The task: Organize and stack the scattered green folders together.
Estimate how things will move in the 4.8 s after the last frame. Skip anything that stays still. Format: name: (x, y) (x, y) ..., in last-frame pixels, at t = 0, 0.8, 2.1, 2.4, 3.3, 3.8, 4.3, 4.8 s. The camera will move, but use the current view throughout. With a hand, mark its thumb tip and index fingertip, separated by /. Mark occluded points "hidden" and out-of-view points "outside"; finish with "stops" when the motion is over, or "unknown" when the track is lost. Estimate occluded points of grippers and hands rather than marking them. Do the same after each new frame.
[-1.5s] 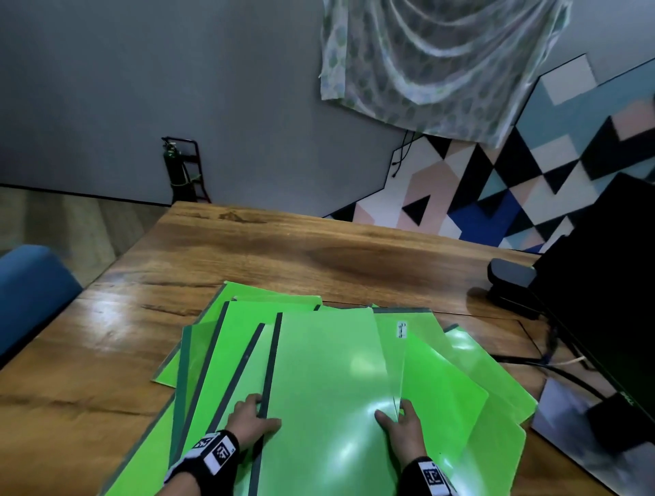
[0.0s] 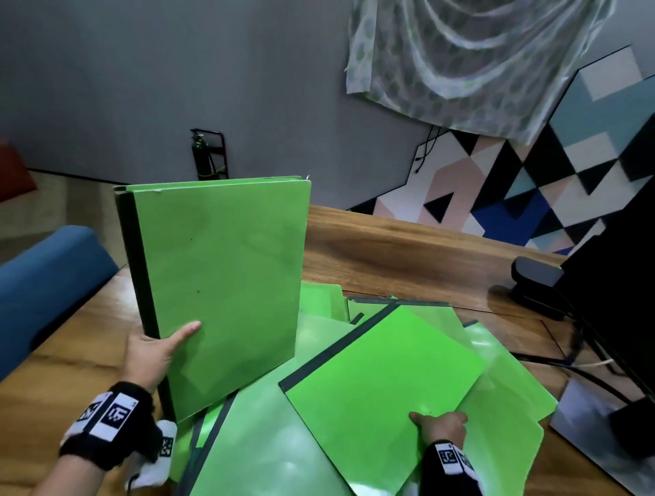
stack of green folders: (220, 291) (193, 287) (408, 288) (458, 283) (467, 282) (461, 287) (483, 290) (396, 305)
bright green folder with black spine: (384, 394) (328, 372) hidden hidden hidden hidden hidden hidden
green folder with worn spine: (274, 430) (274, 430) (274, 430) (364, 441) (296, 368) (332, 347) (275, 278) (381, 330)
green folder with dark spine: (265, 343) (265, 343) (265, 343) (265, 343) (243, 328) (274, 329) (214, 229) hidden
left hand: (198, 323)/(178, 333) (166, 325)/(140, 349) (280, 388)/(264, 362) (319, 420)/(295, 384) (247, 385)/(222, 364) (305, 351)/(277, 356) (241, 298)/(237, 286) (326, 303)/(300, 259)
right hand: (402, 423)/(443, 426) (367, 389)/(392, 373) (442, 316)/(454, 308) (474, 326)/(502, 330) (483, 327)/(516, 342) (476, 331)/(505, 342) (504, 330)/(530, 342) (494, 316)/(473, 298)

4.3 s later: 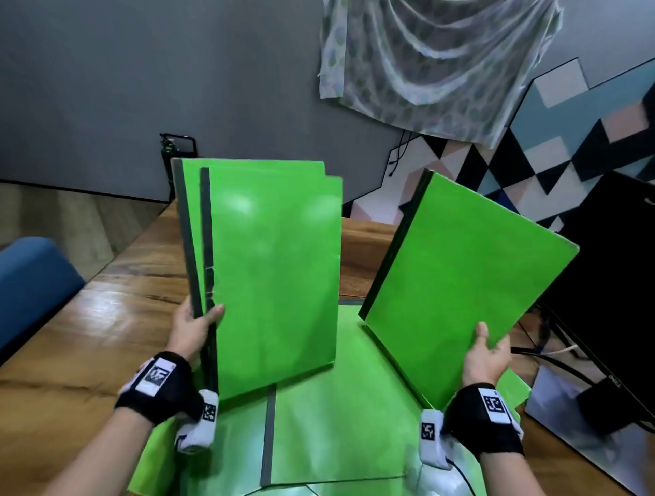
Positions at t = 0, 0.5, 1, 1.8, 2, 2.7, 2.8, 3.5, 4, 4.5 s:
stack of green folders: (461, 286) (380, 304) (421, 293) (439, 298) (436, 298) (439, 297) (453, 278) (342, 306) (291, 299) (281, 301)
green folder with worn spine: (271, 281) (369, 325) hidden hidden hidden hidden hidden hidden hidden hidden
green folder with teal spine: (209, 354) (209, 354) (209, 354) (209, 354) (224, 323) (314, 191) (350, 186) hidden hidden hidden
green folder with grey spine: (343, 419) (343, 419) (343, 419) (269, 412) (259, 411) (305, 325) (341, 328) hidden hidden hidden
left hand: (224, 305)/(219, 293) (312, 306)/(283, 263) (264, 361)/(245, 349) (229, 384)/(207, 386) (212, 394)/(187, 400) (247, 280)/(225, 259) (259, 282)/(252, 263) (275, 284)/(234, 250) (241, 284)/(215, 263) (243, 320)/(235, 312)
right hand: (481, 323)/(505, 334) (473, 310)/(452, 294) (470, 289)/(483, 287) (467, 322)/(490, 326) (462, 320)/(489, 328) (459, 310)/(476, 311) (456, 300)/(463, 300) (393, 313)/(393, 314) (353, 284)/(377, 265) (417, 394)/(444, 404)

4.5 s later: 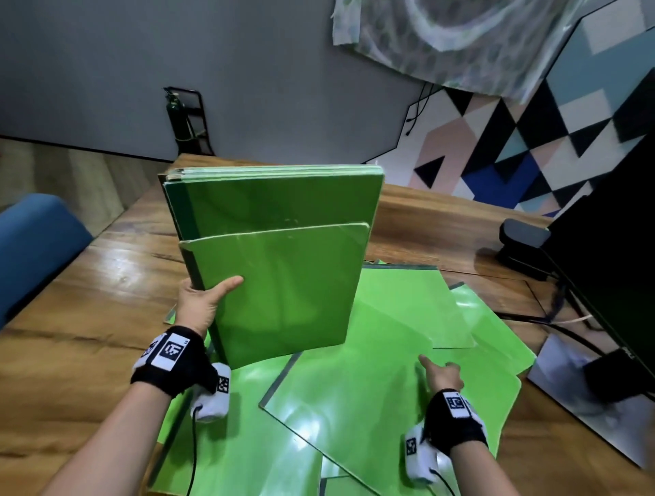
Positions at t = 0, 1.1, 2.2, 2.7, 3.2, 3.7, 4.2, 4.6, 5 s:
stack of green folders: (278, 261) (262, 254) (284, 275) (276, 269) (264, 260) (272, 269) (274, 273) (304, 295) (276, 265)
green folder with grey spine: (353, 394) (426, 314) (303, 322) hidden hidden hidden hidden hidden hidden
green folder with grey spine: (414, 302) (446, 253) hidden hidden hidden hidden hidden hidden hidden
green folder with grey spine: hidden hidden (469, 419) (469, 419) (423, 390) (490, 346) (610, 286) (377, 414) hidden
left hand: (240, 279)/(231, 271) (239, 277)/(220, 295) (265, 295)/(234, 296) (257, 287)/(234, 304) (254, 289)/(237, 303) (259, 293)/(235, 307) (257, 296)/(228, 299) (274, 319)/(249, 312) (234, 276)/(203, 256)
right hand: (418, 357)/(445, 368) (447, 300)/(460, 304) (329, 276)/(349, 258) (387, 317)/(420, 306) (455, 380)/(488, 396) (541, 331)/(565, 322) (649, 284)/outside (376, 286)/(387, 255) (336, 257)/(356, 235)

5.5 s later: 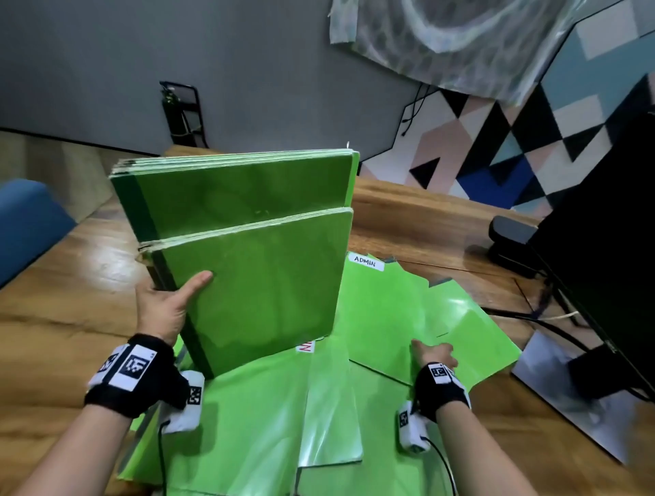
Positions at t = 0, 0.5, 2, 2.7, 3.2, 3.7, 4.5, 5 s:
stack of green folders: (246, 256) (243, 252) (255, 266) (255, 268) (257, 256) (255, 255) (246, 268) (262, 272)
green folder labelled ADMIN: (387, 317) (385, 309) (519, 190) (267, 308) (269, 292) (265, 293) (241, 311) hidden
green folder with dark spine: (384, 440) (384, 440) (384, 440) (384, 440) (384, 440) (410, 406) (464, 302) (255, 320)
left hand: (209, 270)/(204, 272) (207, 266)/(195, 274) (220, 261)/(202, 279) (219, 263)/(189, 265) (229, 268)/(194, 261) (226, 268)/(207, 280) (228, 265)/(208, 272) (221, 277)/(197, 260)
right hand: (408, 344)/(437, 355) (394, 346)/(422, 351) (585, 178)/(579, 185) (306, 253)/(324, 238) (412, 329)/(444, 331) (427, 371)/(443, 373) (537, 223)/(559, 205) (315, 253)/(328, 235)

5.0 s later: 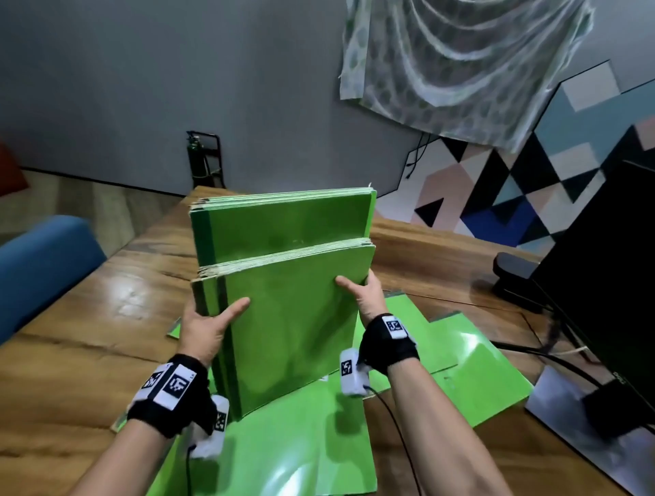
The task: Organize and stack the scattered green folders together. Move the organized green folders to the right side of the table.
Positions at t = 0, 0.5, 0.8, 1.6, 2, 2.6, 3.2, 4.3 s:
stack of green folders: (285, 297) (284, 282) (282, 277) (286, 280) (273, 286) (294, 296) (339, 286) (466, 286)
green folder with grey spine: (414, 327) (414, 327) (414, 327) (488, 212) (473, 164) hidden hidden hidden
glossy green folder: (476, 368) (476, 368) (462, 361) (458, 285) (439, 266) (290, 331) hidden hidden
left hand: (250, 300)/(230, 284) (257, 279)/(232, 274) (256, 272)/(227, 269) (255, 279)/(240, 277) (262, 270)/(226, 267) (248, 283)/(218, 267) (285, 274)/(261, 254) (251, 358)/(213, 343)
right hand: (332, 281)/(344, 265) (401, 317)/(425, 323) (457, 368)/(474, 398) (484, 294)/(497, 295) (494, 265)/(498, 238) (342, 277)/(348, 263) (379, 292)/(388, 281) (481, 312)/(515, 327)

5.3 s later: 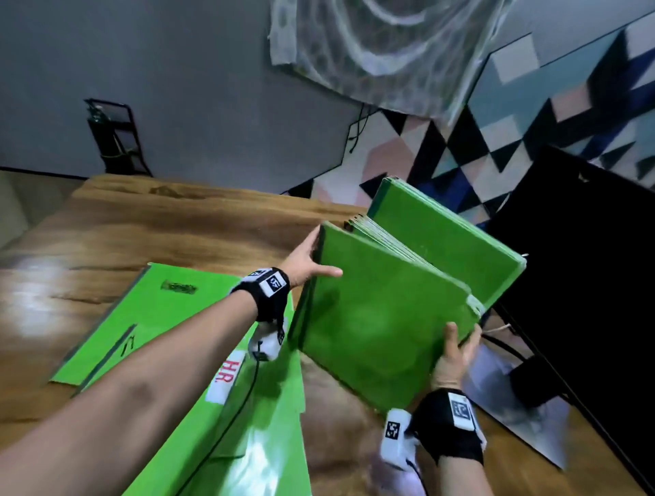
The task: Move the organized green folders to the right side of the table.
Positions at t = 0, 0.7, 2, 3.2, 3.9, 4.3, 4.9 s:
green folder labelled HR: (174, 358) (174, 358) (163, 382) (372, 331) stops
green folder with blacked-out label: (154, 307) (154, 307) (170, 290) hidden hidden hidden hidden
green folder with black scribble: hidden hidden hidden (179, 323) (193, 374) (233, 373) (231, 367)
left hand: (343, 278)/(326, 228) (321, 289)/(298, 246) (124, 350)/(97, 347) (357, 274)/(329, 237) (165, 382)/(111, 371) (195, 384)/(159, 370) (194, 367)/(175, 345)
right hand: (450, 312)/(469, 314) (414, 315)/(433, 309) (436, 328)/(455, 324) (412, 336)/(436, 330) (413, 333)/(429, 334) (413, 334)/(429, 336) (415, 336)/(440, 337)

